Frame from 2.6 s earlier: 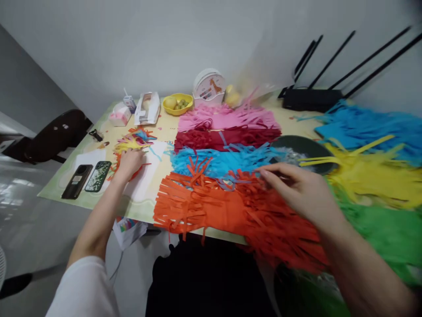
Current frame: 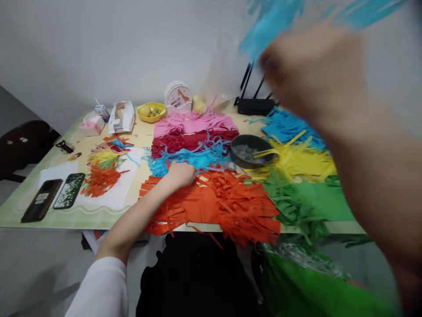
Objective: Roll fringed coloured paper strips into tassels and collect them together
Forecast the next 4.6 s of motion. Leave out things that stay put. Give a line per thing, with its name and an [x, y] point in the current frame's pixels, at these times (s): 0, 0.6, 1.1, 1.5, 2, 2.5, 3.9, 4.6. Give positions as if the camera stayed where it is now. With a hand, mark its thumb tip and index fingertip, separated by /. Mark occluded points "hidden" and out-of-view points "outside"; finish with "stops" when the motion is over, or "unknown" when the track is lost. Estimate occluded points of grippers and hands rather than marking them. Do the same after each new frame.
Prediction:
blue fringed paper sheet: [277, 22] [216, 163] [214, 173] [217, 170] [218, 176] [217, 182] [209, 173] [209, 176]
left hand: [196, 173]/[192, 174] [205, 166]/[205, 169] [204, 167]/[194, 163] [182, 171]/[187, 160] [203, 171]/[200, 168] [192, 182]/[196, 186] [194, 172]/[196, 172] [194, 177]/[191, 168]
right hand: [252, 91]/[247, 103] [221, 166]/[220, 164] [219, 170]/[226, 172] [233, 167]/[238, 172] [233, 172]/[232, 174] [241, 182]/[236, 188] [225, 173]/[219, 171] [223, 178]/[219, 168]

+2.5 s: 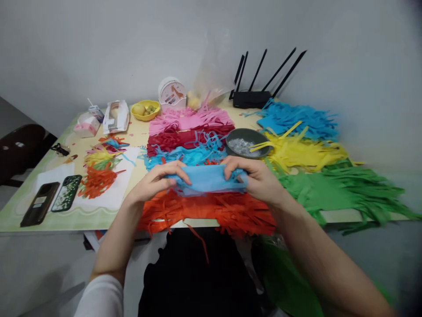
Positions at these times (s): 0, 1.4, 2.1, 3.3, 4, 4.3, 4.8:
blue fringed paper sheet: [207, 179] [200, 170] [199, 173] [199, 173] [198, 172] [196, 182] [205, 185]
left hand: [183, 179]/[189, 183] [185, 170]/[188, 169] [185, 175]/[183, 165] [185, 175]/[185, 174] [181, 179]/[188, 180] [182, 185]/[192, 185] [189, 181]/[196, 182]
right hand: [232, 177]/[228, 183] [216, 169]/[210, 167] [215, 174]/[211, 165] [214, 174]/[212, 172] [215, 174]/[213, 174] [220, 183]/[208, 190] [206, 183]/[197, 180]

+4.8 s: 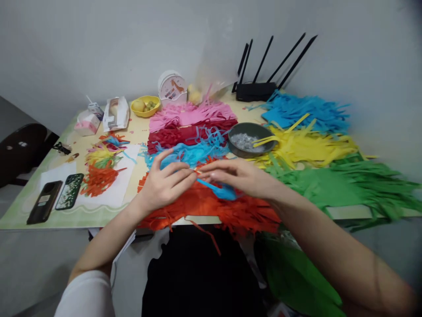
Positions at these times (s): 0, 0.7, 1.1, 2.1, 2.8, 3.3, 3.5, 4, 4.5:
blue fringed paper sheet: [206, 184] [197, 186] [201, 194] [201, 203] [191, 206] [191, 211] stops
small clear plastic ring: hidden hidden hidden [228, 154] [197, 189] stops
left hand: [189, 180]/[197, 180] [187, 192]/[195, 182] [176, 180]/[181, 178] [196, 182]/[197, 183] [195, 190]/[197, 193] [196, 192]/[197, 194] [196, 193]/[197, 194] [197, 195]/[200, 194] [195, 195]/[196, 197]
right hand: [207, 181]/[198, 179] [195, 193]/[192, 193] [236, 139]/[231, 140] [231, 151]/[230, 149] [199, 192]/[196, 189] [198, 193]/[200, 192] stops

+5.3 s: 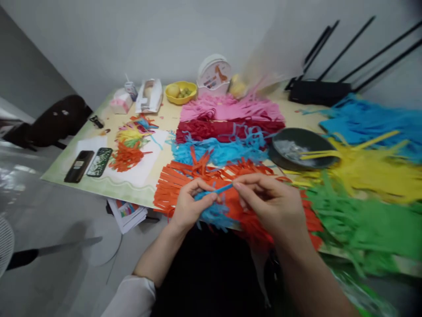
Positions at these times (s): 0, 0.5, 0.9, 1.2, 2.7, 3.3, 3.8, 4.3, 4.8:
blue fringed paper sheet: [212, 204] [129, 161] [121, 165] stops
dark red fringed paper sheet: [226, 129] [226, 129] [220, 125] [227, 122] [199, 124] [238, 167] [274, 171] [268, 183] [261, 182]
left hand: [213, 193]/[205, 192] [134, 158]/[134, 156] [205, 128]/[206, 124] [218, 118]/[219, 118] [173, 120]/[177, 117] [224, 154]/[219, 149] [239, 166]/[257, 146] [227, 173]/[249, 169] [231, 196]/[253, 180]
right hand: [233, 185]/[232, 184] [229, 170]/[225, 174] [230, 127]/[228, 119] [231, 115]/[230, 116] [217, 122]/[222, 104] [272, 164]/[259, 160] [336, 179]/[293, 163] [321, 187]/[290, 187] [322, 191]/[282, 204]

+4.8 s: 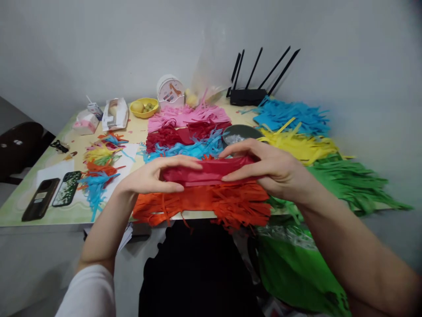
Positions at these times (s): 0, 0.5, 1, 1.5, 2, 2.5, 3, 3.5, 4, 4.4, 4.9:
left hand: [188, 188]/[201, 171] [193, 177]/[189, 183] [194, 181]/[185, 179] [193, 171]/[191, 177] [186, 173]/[184, 179] [192, 176]/[194, 167] [197, 176]/[194, 181] [188, 169]/[192, 169] [190, 172]/[193, 167] [193, 172]/[190, 173] [186, 176]/[192, 177]
right hand: [245, 169]/[222, 185] [228, 187]/[211, 159] [217, 177]/[227, 181] [221, 171]/[215, 170] [229, 174]/[224, 180] [230, 174]/[229, 183] [224, 176]/[220, 170] [224, 171]/[215, 168] [223, 173]/[215, 169] [220, 172]/[219, 171] [225, 174]/[216, 177]

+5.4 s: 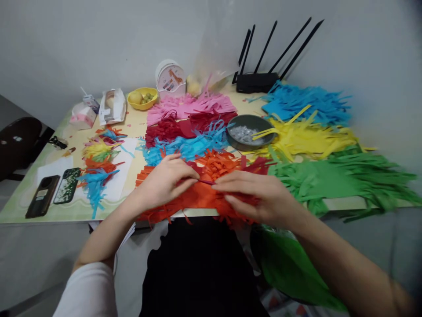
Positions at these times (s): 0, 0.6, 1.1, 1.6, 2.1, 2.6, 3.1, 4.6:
dark red fringed paper sheet: [206, 181] [202, 181] [198, 167] [207, 191] [205, 199] [205, 204] [206, 198] [199, 216]
left hand: [198, 181]/[200, 184] [191, 177]/[200, 176] [181, 170]/[187, 167] [193, 178]/[197, 178] [197, 180]/[195, 181] [197, 183]/[196, 185] [199, 182]/[197, 184] [197, 192]/[195, 193]
right hand: [228, 193]/[212, 188] [199, 186]/[194, 190] [207, 168]/[202, 166] [231, 136]/[236, 135] [247, 129]/[243, 129] [235, 137]/[237, 133] [232, 135]/[235, 132] [219, 181]/[219, 179]

